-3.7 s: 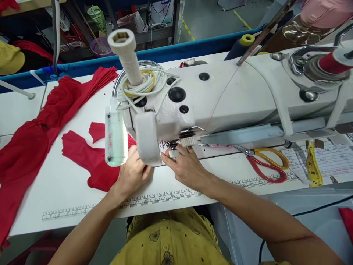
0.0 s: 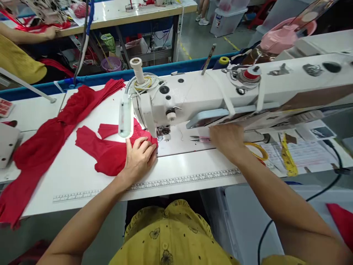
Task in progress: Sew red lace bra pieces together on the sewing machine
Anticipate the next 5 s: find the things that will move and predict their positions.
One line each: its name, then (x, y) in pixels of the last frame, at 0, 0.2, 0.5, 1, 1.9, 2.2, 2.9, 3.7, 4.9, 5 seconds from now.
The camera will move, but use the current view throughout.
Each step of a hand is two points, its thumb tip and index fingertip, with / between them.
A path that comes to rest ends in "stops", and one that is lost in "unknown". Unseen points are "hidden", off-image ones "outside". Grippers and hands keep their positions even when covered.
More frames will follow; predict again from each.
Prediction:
red lace bra: (115, 151) (113, 150) (111, 149) (112, 151) (109, 150) (109, 153) (110, 158) (111, 159) (111, 151) (111, 151)

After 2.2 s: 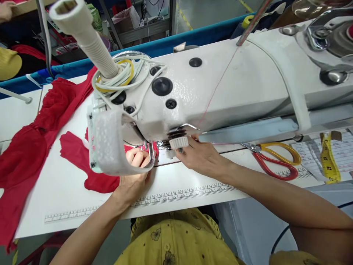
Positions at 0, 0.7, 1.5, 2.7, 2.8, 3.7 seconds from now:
red lace bra: (95, 173) (97, 178) (99, 179) (99, 168) (99, 167) (97, 161)
left hand: (148, 160)/(155, 158) (150, 161)/(156, 155) (152, 160)/(156, 155) (153, 165)/(158, 155) (151, 164)/(157, 155) (148, 156)/(155, 147)
right hand: (189, 146)/(171, 145) (188, 146)/(171, 144) (186, 145)/(172, 143) (180, 149)/(173, 148) (181, 149)/(174, 149) (178, 146)/(171, 146)

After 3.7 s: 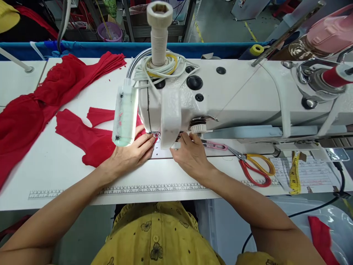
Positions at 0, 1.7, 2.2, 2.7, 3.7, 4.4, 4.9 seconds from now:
red lace bra: (100, 142) (89, 143) (97, 166) (150, 200) (153, 164) stops
left hand: (150, 147)/(157, 140) (133, 142)/(131, 130) (117, 140)/(120, 137) (104, 168)/(82, 166) (150, 173)/(153, 160) (151, 174)/(160, 166) (144, 183)/(151, 172)
right hand: (179, 143)/(172, 142) (168, 146)/(172, 147) (123, 161)/(133, 162) (192, 209)/(192, 188) (164, 177)/(160, 168) (167, 167)/(159, 163) (161, 170)/(158, 160)

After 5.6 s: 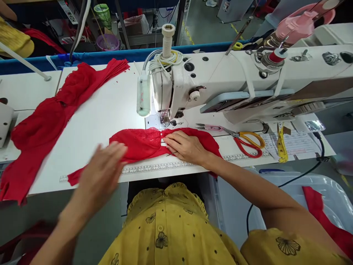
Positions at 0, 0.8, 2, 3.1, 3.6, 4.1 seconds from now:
red lace bra: hidden hidden hidden outside (184, 157) (34, 123)
left hand: (124, 161)/(129, 147) (157, 156)/(159, 147) (159, 164)/(160, 146) unknown
right hand: (169, 145)/(164, 140) (176, 136)/(175, 142) (172, 152)/(169, 141) unknown

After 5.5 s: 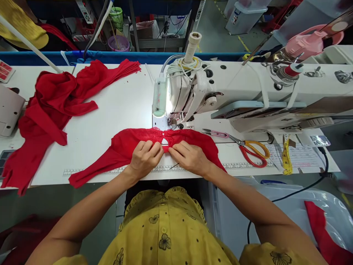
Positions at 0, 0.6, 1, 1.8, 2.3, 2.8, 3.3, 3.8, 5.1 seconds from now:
thin metal awl: (174, 166) hidden hidden hidden hidden hidden hidden (171, 164) (195, 169)
left hand: (160, 149)/(163, 149) (161, 156)/(163, 147) (162, 150)/(163, 134) (163, 147)/(163, 129) (163, 146)/(161, 130) (163, 147)/(162, 129) (162, 151)/(160, 132) (162, 167)/(163, 154) (149, 176)/(151, 165)
right hand: (174, 151)/(170, 152) (176, 151)/(169, 149) (169, 151)/(170, 136) (174, 150)/(176, 133) (174, 149)/(177, 133) (173, 150)/(176, 133) (171, 153)/(172, 135) (166, 156)/(166, 150) (187, 157)/(183, 152)

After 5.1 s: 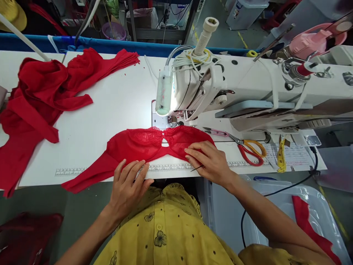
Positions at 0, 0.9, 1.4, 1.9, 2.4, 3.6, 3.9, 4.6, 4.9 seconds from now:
red lace bra: (163, 142) (165, 142) (163, 140) (164, 141) (155, 152) (140, 174) (145, 176) (150, 176) (148, 176)
thin metal awl: (196, 169) (178, 155) (176, 156) (176, 156) (170, 210) (168, 143) (173, 144) (170, 146) (174, 147)
left hand: (149, 175)/(151, 164) (159, 148)/(163, 140) (159, 151)/(160, 136) (159, 151)/(160, 137) (155, 134)/(153, 139) (143, 153)/(148, 144) (153, 157)/(150, 163) (156, 157)/(145, 167) (156, 157)/(149, 166)
right hand: (188, 156)/(184, 150) (174, 148)/(169, 144) (170, 151)/(167, 141) (172, 149)/(169, 141) (163, 187)/(159, 178) (154, 154)/(161, 156) (158, 162)/(158, 160) (157, 154)/(163, 161) (159, 163)/(164, 164)

